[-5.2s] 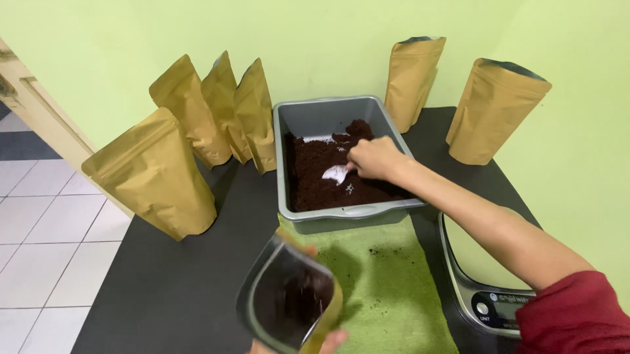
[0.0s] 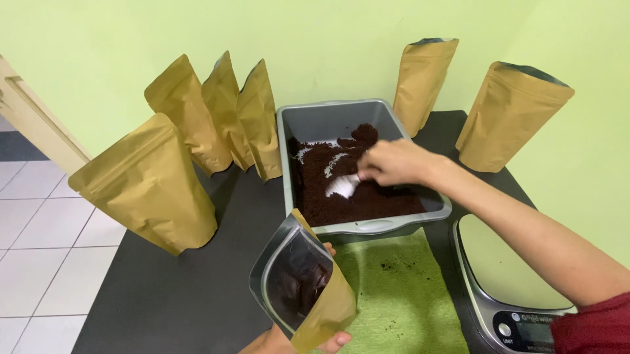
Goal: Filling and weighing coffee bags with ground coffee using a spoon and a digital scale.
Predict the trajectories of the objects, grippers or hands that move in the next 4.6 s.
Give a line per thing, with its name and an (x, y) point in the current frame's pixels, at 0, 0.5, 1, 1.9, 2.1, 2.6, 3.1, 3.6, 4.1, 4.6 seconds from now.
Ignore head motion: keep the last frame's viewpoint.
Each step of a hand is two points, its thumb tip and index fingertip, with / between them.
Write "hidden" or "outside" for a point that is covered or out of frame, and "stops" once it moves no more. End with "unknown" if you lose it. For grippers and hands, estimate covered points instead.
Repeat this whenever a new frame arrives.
kraft paper coffee pouch: hidden hidden (309, 288) (347, 294) (369, 310) (348, 274) (337, 261) (331, 256) (333, 258) (316, 250)
white plastic spoon: (354, 181) (357, 150) (375, 153) (341, 176) (340, 180) (361, 173) (395, 166) (427, 170) (399, 209) (392, 155)
right hand: (360, 177)/(366, 179) (363, 145)/(367, 147) (379, 154)/(385, 152) (340, 175)/(346, 182) (342, 178)/(350, 184) (365, 167)/(365, 181) (401, 158)/(404, 172) (427, 160)/(454, 181) (402, 198)/(406, 214) (411, 156)/(413, 158)

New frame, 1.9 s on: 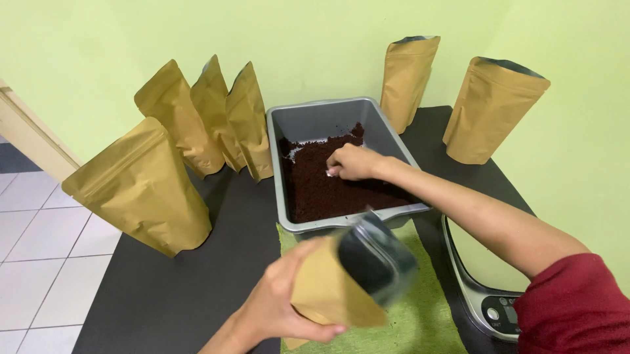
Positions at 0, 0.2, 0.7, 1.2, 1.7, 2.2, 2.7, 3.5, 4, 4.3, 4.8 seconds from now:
kraft paper coffee pouch: (340, 278) (360, 291) (341, 260) (330, 249) (324, 245) (326, 247) (309, 240) (309, 235) (327, 248) stops
white plastic spoon: (333, 172) (332, 176) (351, 167) (383, 158) (411, 160) (386, 197) (378, 147) (337, 174) (390, 158) (414, 156) (362, 204)
left hand: (342, 326)/(326, 240) (367, 328)/(354, 264) (348, 289)/(321, 235) (336, 273)/(305, 230) (331, 273)/(300, 227) (333, 272)/(300, 226) (326, 269)/(280, 216) (325, 266)/(279, 215) (333, 276)/(302, 229) (333, 276)/(303, 230) (339, 281)/(297, 225)
right hand: (332, 171)/(338, 177) (334, 173)/(342, 179) (355, 161)/(355, 174) (388, 150)/(392, 164) (411, 150)/(436, 168) (389, 187)/(393, 202) (396, 146)/(397, 149) (346, 178)/(345, 191) (401, 146)/(407, 163) (425, 143)/(445, 163) (375, 196)/(371, 199)

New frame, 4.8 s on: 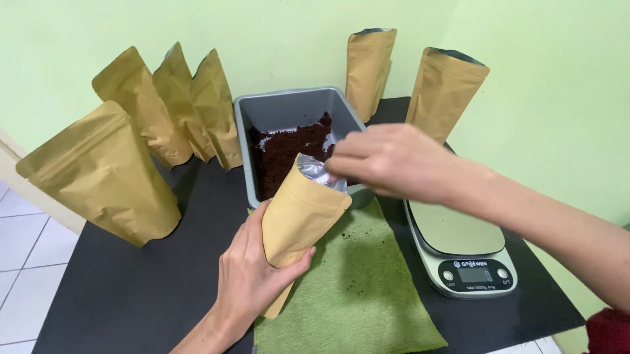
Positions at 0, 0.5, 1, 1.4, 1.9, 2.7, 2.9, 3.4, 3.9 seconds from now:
kraft paper coffee pouch: (297, 219) (268, 207) (261, 201) (273, 209) (292, 223) (290, 221) (281, 215) (273, 211) (273, 210)
white plastic spoon: (329, 175) (342, 125) (296, 145) (306, 156) (350, 137) (319, 177) (323, 130) (319, 141) hidden
left hand: (311, 252)/(269, 201) (290, 233)/(241, 190) (283, 226)/(234, 187) (292, 235)/(245, 192) (304, 250)/(263, 202) (305, 248)/(262, 199) (299, 241)/(252, 197) (290, 234)/(242, 194) (289, 235)/(243, 195)
right hand: (340, 167)/(337, 170) (360, 124)/(367, 130) (304, 140)/(303, 145) (308, 155)/(313, 162) (357, 127)/(364, 140) (318, 180)/(320, 170) (344, 121)/(341, 122) (333, 132)/(328, 137) (302, 170)/(301, 175)

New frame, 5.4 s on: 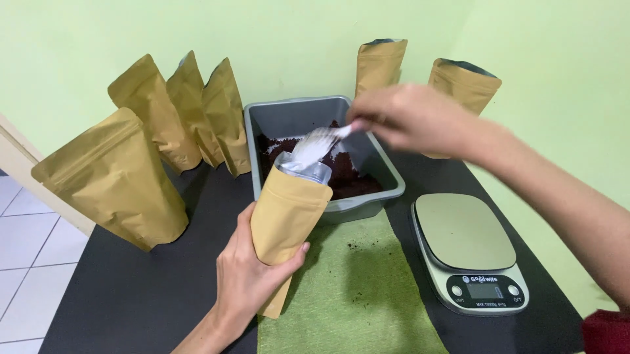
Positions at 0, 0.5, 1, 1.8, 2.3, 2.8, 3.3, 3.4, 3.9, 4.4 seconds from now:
kraft paper coffee pouch: (286, 221) (288, 222) (288, 220) (300, 228) (294, 224) (271, 217) (268, 217) (269, 218) (285, 223) (292, 226)
white plastic spoon: (338, 134) (338, 162) (315, 162) (382, 129) (315, 176) (334, 140) (301, 164) (305, 168) (349, 148) (352, 157)
left hand: (305, 248)/(260, 206) (303, 247)/(256, 204) (304, 246)/(258, 204) (311, 255)/(270, 209) (309, 252)/(264, 206) (295, 242)/(242, 203) (293, 242)/(241, 204) (293, 242)/(241, 204) (303, 248)/(257, 207) (308, 251)/(262, 208)
right hand: (357, 129)/(353, 127) (353, 150)/(350, 154) (317, 174)/(310, 179) (391, 117)/(407, 134) (323, 171)/(322, 170) (351, 140)/(349, 143) (307, 174)/(308, 179) (311, 178)/(311, 180) (357, 139)/(365, 151) (365, 145)/(381, 155)

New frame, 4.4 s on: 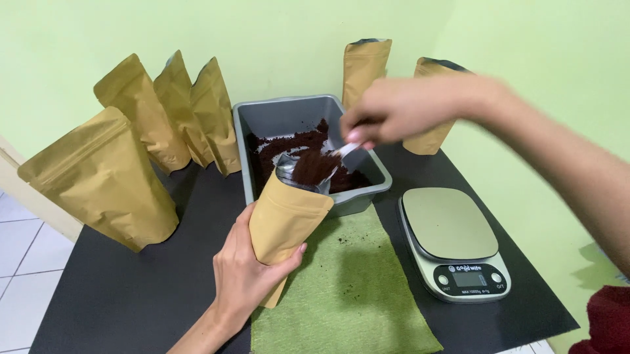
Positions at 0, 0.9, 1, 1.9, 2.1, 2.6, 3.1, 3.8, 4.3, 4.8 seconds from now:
kraft paper coffee pouch: (285, 222) (265, 217) (267, 216) (274, 219) (276, 219) (279, 216) (275, 216) (346, 216) (364, 246) (373, 244)
white plastic spoon: (342, 152) (313, 137) (300, 139) (337, 155) (349, 138) (301, 166) (318, 152) (350, 171) (368, 181) (368, 181)
left hand: (301, 247)/(255, 205) (287, 238)/(236, 202) (287, 236)/(236, 200) (293, 241)/(245, 204) (294, 241)/(245, 205) (295, 242)/(246, 203) (294, 242)/(244, 203) (367, 271)/(328, 192) (348, 287)/(337, 242) (328, 269)/(329, 251)
right hand: (354, 140)/(369, 150) (324, 137)/(321, 135) (311, 137)/(309, 134) (341, 146)/(354, 154) (354, 128)/(373, 140) (309, 163)/(325, 162) (344, 150)/(345, 143) (369, 183)/(375, 175) (384, 247)/(388, 253) (397, 269)/(390, 260)

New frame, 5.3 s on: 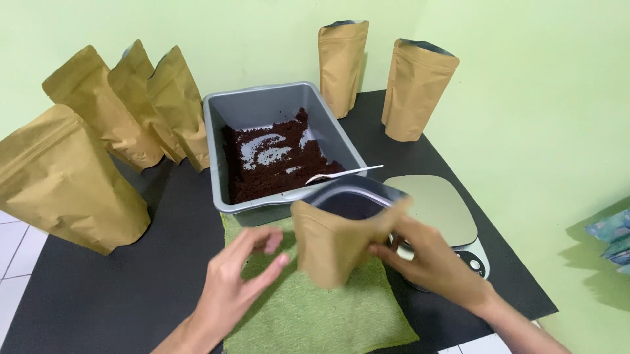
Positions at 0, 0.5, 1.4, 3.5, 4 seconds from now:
kraft paper coffee pouch: (343, 236) (351, 198) (450, 163) (452, 160) (458, 160)
left hand: (289, 262)/(283, 234) (300, 243)/(298, 223) (409, 187)/(407, 191) outside (310, 277)/(321, 254)
right hand: (371, 250)/(369, 240) (379, 235)/(383, 237) (462, 194)/(466, 200) (518, 221)/(512, 204) (477, 181)/(482, 188)

